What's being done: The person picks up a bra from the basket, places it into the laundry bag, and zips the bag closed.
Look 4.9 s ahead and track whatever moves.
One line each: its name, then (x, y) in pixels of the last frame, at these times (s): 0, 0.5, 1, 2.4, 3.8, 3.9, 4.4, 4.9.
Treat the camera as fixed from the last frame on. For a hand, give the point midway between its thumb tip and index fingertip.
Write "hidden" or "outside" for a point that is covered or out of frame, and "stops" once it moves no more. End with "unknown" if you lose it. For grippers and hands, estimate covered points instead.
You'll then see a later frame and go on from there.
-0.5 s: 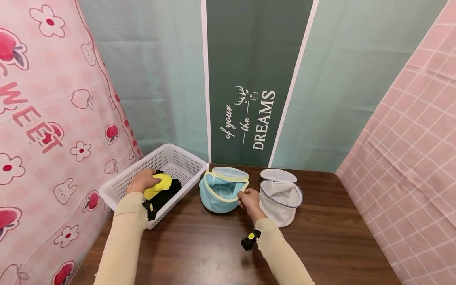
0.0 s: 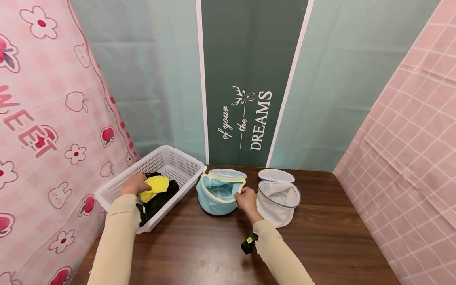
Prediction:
yellow bra with black straps: (155, 187) (156, 186) (157, 186) (150, 181) (145, 172) (145, 171) (143, 167) (145, 162)
left hand: (149, 188) (153, 189) (153, 192) (143, 182) (135, 173) (134, 172) (132, 167) (134, 162)

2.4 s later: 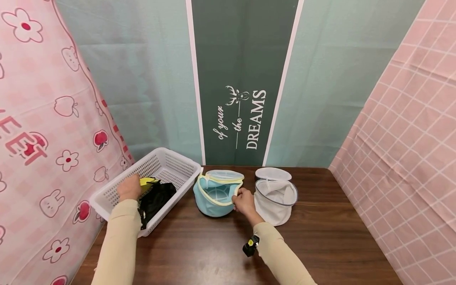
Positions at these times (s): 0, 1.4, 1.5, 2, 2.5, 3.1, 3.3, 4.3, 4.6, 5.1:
yellow bra with black straps: (146, 184) (140, 176) (140, 175) (139, 171) (140, 166) (149, 160) (155, 158) (182, 162) (187, 165) (203, 169)
left hand: (139, 186) (130, 177) (129, 176) (126, 171) (129, 166) (137, 158) (142, 156) (169, 160) (176, 161) (195, 163)

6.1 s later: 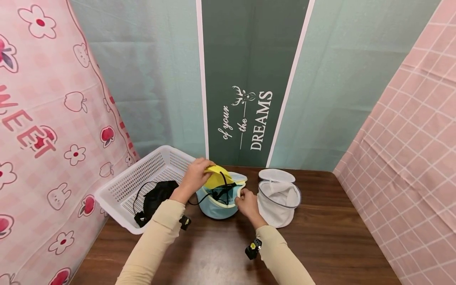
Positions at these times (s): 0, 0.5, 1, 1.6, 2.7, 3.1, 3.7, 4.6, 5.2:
yellow bra with black straps: (218, 178) (219, 184) (219, 193) (223, 192) (225, 190) (226, 191) (227, 194) stops
left hand: (218, 170) (218, 178) (220, 187) (223, 191) (222, 188) (223, 199) (224, 200) (230, 202) (229, 200)

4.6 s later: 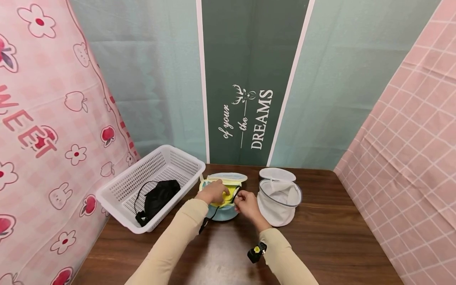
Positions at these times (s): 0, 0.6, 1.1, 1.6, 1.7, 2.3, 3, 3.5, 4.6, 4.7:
left hand: (231, 201) (230, 199) (232, 198) (234, 200) (234, 201) (230, 202) (228, 192) (211, 194) (204, 202) (203, 203)

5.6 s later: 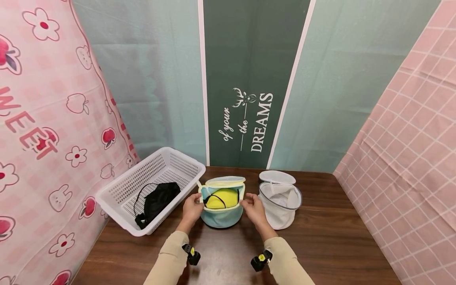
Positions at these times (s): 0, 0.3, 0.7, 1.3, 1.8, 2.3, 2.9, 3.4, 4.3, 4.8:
right hand: (248, 199) (251, 195) (253, 189) (253, 184) (251, 182) (249, 184) (253, 182) (254, 180) (255, 175) (256, 172)

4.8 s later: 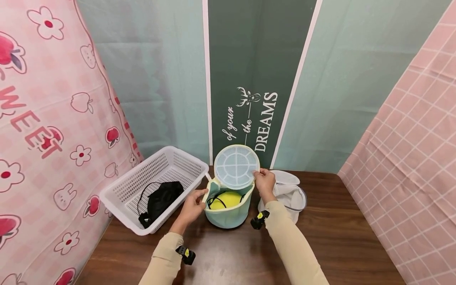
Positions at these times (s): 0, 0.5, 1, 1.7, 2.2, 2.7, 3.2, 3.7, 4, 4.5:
right hand: (260, 172) (262, 169) (259, 170) (262, 171) (259, 175) (259, 186) (260, 189) (256, 189) stops

